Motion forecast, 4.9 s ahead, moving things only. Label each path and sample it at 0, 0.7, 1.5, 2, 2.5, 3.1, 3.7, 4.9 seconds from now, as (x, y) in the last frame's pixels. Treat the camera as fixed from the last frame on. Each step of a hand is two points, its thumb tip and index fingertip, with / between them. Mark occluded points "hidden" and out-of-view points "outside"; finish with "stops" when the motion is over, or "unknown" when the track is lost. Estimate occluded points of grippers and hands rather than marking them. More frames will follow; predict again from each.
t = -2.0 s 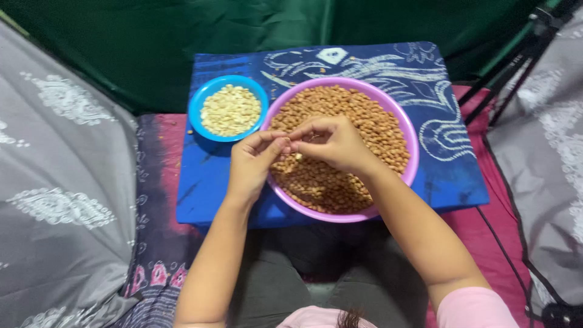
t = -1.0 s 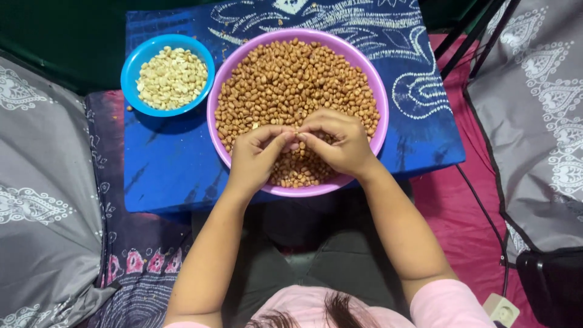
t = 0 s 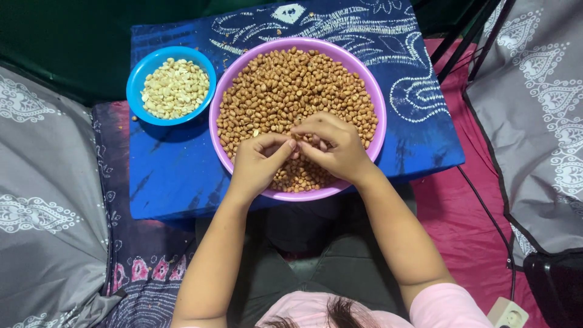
left hand: (294, 141)/(298, 138) (295, 143)/(298, 137) (295, 144)/(299, 143) (293, 142)/(294, 138) (289, 139)/(290, 138) (289, 166)/(279, 160) (289, 139)/(293, 130) (296, 142)/(295, 130)
right hand: (299, 139)/(294, 130) (301, 139)/(311, 150) (299, 142)/(323, 155) (299, 141)/(315, 153) (303, 135)/(300, 134) (307, 156)/(301, 150) (294, 136)/(293, 129) (293, 139)/(311, 139)

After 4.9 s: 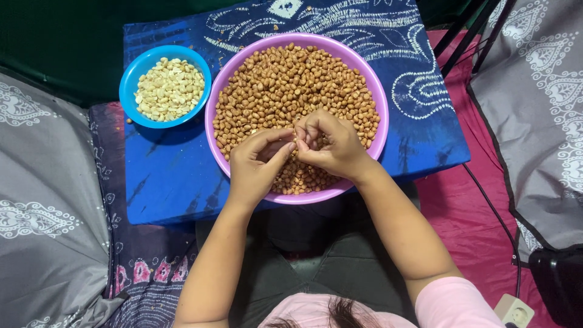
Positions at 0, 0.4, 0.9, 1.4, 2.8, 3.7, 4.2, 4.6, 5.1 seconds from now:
peanut: (296, 138) (288, 134) (288, 140) (292, 147) (290, 142) stops
left hand: (294, 144)/(293, 132) (285, 137)/(283, 125) (287, 142)/(285, 134) (294, 150)/(289, 148) (289, 141)/(292, 136) (286, 144)/(291, 141) (284, 138)/(289, 137) (281, 132)/(287, 136) (283, 138)/(289, 141)
right hand: (291, 141)/(310, 141) (293, 145)/(305, 147) (291, 141)/(287, 136) (297, 147)/(297, 143) (291, 146)/(298, 137) (288, 143)/(303, 142) (288, 142)/(306, 144) (286, 142)/(305, 149) (288, 141)/(308, 155)

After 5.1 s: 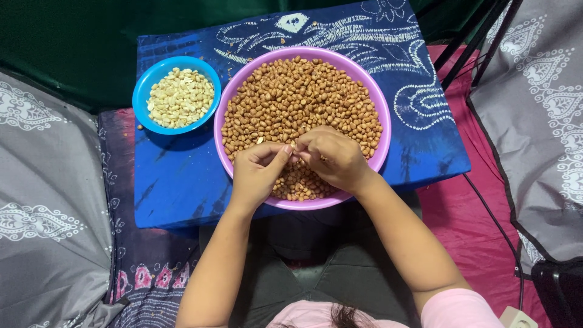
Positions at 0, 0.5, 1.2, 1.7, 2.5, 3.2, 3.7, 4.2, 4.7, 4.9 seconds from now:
left hand: (290, 146)/(295, 149) (289, 142)/(294, 143) (296, 149)/(297, 143) (295, 149)/(294, 148) (296, 151)/(299, 156) (292, 158)/(292, 163) (292, 154)/(291, 160) (290, 146)/(295, 156) stops

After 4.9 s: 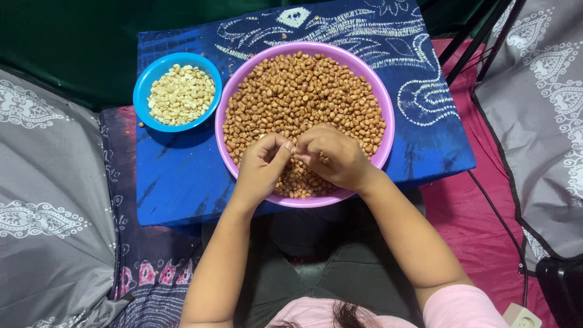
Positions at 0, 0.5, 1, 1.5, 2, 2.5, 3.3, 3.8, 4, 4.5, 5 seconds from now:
peanut: (294, 149) (292, 149) (294, 150) (292, 147) (292, 146) (223, 123) hidden hidden hidden hidden hidden
left hand: (291, 142)/(294, 152) (286, 141)/(291, 152) (290, 142)/(294, 154) (285, 141)/(289, 156) (290, 142)/(295, 155) (224, 127)/(220, 121) (177, 131)/(165, 139) (284, 168)/(284, 157) (295, 169)/(297, 145) (309, 153)/(307, 142) (311, 146)/(307, 140)
right hand: (298, 153)/(313, 164) (299, 157)/(317, 165) (297, 153)/(314, 166) (301, 151)/(317, 163) (296, 152)/(293, 149) (223, 122)/(222, 116) (235, 98)/(230, 90) (343, 143)/(339, 135) (342, 154)/(344, 133) (323, 155)/(323, 140) (316, 143)/(313, 128)

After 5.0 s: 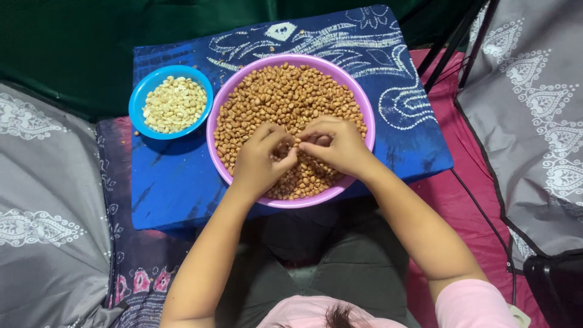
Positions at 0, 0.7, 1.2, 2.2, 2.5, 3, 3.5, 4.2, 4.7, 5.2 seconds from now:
peanut: (298, 141) (285, 146) stops
left hand: (297, 150)/(293, 144) (286, 150)/(283, 132) (285, 154)/(284, 139) (285, 154)/(285, 150) (284, 154)/(286, 150) (284, 153)/(285, 140) (286, 155)/(286, 146) (284, 151)/(284, 140) (285, 154)/(283, 145) (281, 149)/(285, 144)
right hand: (302, 146)/(299, 133) (290, 149)/(289, 143) stops

